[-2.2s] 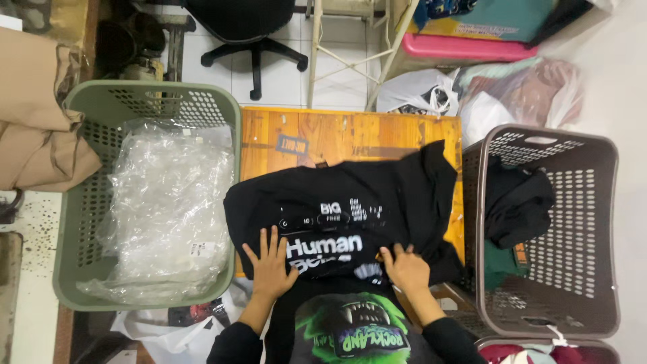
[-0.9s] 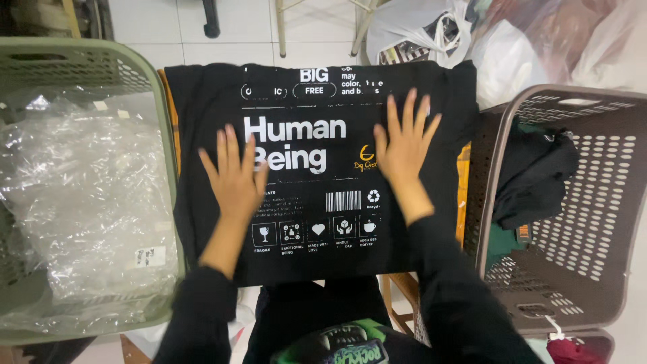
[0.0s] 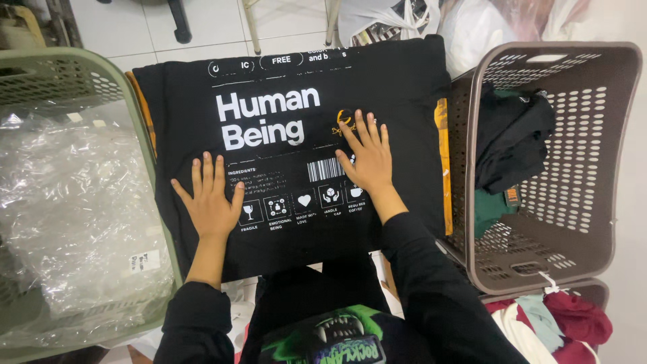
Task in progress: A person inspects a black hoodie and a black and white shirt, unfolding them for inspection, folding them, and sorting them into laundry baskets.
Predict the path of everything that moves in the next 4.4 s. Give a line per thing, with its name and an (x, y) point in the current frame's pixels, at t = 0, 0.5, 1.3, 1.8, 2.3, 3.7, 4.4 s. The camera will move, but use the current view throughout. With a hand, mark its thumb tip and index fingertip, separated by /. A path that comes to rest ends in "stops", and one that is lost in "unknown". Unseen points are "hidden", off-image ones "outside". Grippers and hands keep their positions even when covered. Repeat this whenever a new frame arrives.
black T-shirt with white print: (298, 157) (297, 157) (299, 156) (299, 160) (304, 161) (305, 146) (308, 152)
left hand: (240, 183)/(221, 156) (241, 184)/(220, 156) (241, 185)/(221, 156) (238, 177)/(215, 140) (249, 225)/(229, 197) (227, 210)/(222, 185) (237, 227)/(233, 203)
right hand: (336, 151)/(340, 123) (433, 118)/(430, 116) (330, 203)/(331, 175) (370, 160)/(383, 131) (380, 204)/(394, 179) (404, 195)/(419, 169) (387, 189)/(402, 167)

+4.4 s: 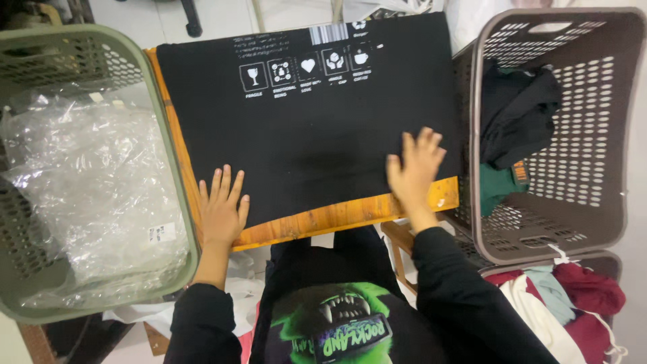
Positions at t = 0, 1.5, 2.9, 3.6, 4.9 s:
black T-shirt with white print: (313, 121) (308, 125) (316, 135) (312, 138) (324, 160)
left hand: (247, 197)/(243, 172) (244, 212)/(225, 177) (244, 231)/(224, 208) (237, 263)/(225, 258) (233, 246)/(226, 235)
right hand: (392, 158)/(406, 135) (423, 159)/(444, 138) (411, 199)/(425, 166) (431, 220)/(432, 210) (422, 201)/(432, 201)

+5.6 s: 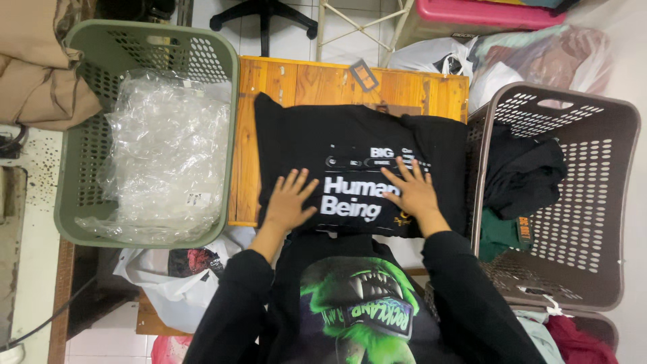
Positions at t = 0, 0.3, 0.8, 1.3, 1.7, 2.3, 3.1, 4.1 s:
black T-shirt with white print: (362, 170) (372, 175) (374, 177) (380, 177) (375, 178) (350, 179) (362, 178) (361, 183)
left hand: (314, 210)/(316, 181) (324, 200)/(321, 175) (312, 180)/(317, 163) (332, 186)/(321, 168) (307, 145)/(303, 140) (278, 174)/(265, 155) (274, 191)/(267, 176) (278, 145)/(275, 154)
right hand: (384, 195)/(383, 172) (392, 194)/(403, 175) (360, 204)/(361, 168) (359, 203)/(361, 167) (358, 202)/(362, 166) (327, 147)/(330, 135) (320, 170)/(322, 149) (358, 183)/(362, 177)

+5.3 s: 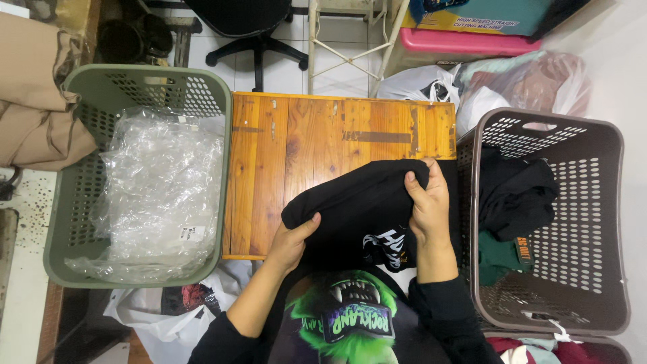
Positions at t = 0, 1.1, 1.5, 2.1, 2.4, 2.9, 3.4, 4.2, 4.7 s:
black T-shirt with white print: (369, 214) (369, 215) (364, 204) (361, 199) (338, 210) (321, 211) stops
left hand: (321, 216)/(317, 195) (320, 226)/(314, 203) (295, 215)/(272, 206) (265, 235)/(269, 238) (194, 222)/(199, 222) (291, 198)/(277, 176) (328, 190)/(321, 164) (343, 235)/(339, 196) (342, 235)/(339, 198)
right hand: (410, 172)/(417, 172) (405, 169)/(411, 171) (372, 187)/(398, 161) (403, 227)/(431, 211) (398, 227)/(426, 212) (377, 225)/(377, 214) (423, 196)/(433, 194) (384, 216)/(406, 194) unknown

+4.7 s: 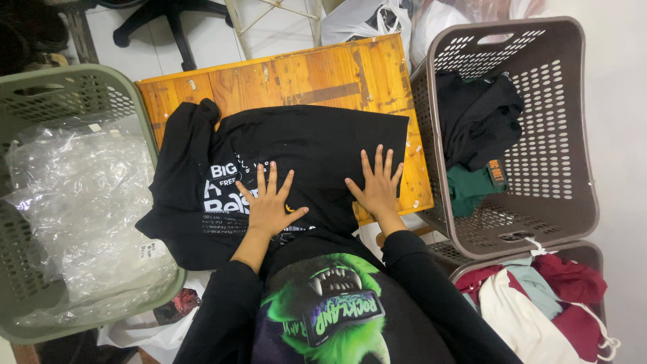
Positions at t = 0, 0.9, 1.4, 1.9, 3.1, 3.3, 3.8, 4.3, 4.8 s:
black T-shirt with white print: (275, 187) (271, 188) (269, 200) (266, 193) (272, 136) (275, 135) (274, 134) (273, 136) (264, 145)
left hand: (306, 211)/(293, 172) (302, 208)/(290, 175) (300, 228)/(284, 195) (234, 166)/(231, 162) (262, 202)/(263, 184) (299, 211)/(296, 183) (298, 212)/(295, 184) (297, 212)/(295, 184) (277, 206)/(264, 213)

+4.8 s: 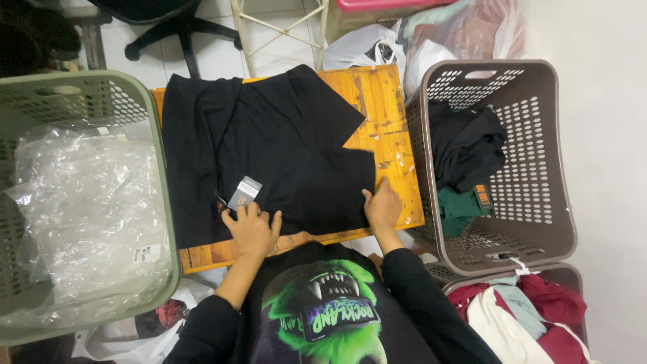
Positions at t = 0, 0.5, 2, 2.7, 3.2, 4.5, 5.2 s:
black T-shirt with white print: (271, 157) (254, 157) (233, 160) (227, 172) (234, 175) (244, 170) (239, 168)
left hand: (280, 215)/(266, 221) (325, 209)/(315, 197) (249, 221)/(248, 215) (234, 208)/(240, 211) (232, 212)/(240, 213) (248, 211)/(261, 213) (229, 206)/(245, 207)
right hand: (364, 192)/(385, 178) (323, 217)/(324, 207) (301, 204)/(305, 207) (303, 203)/(291, 214) (311, 203)/(298, 209) (317, 212)/(315, 212) (328, 199)/(320, 211)

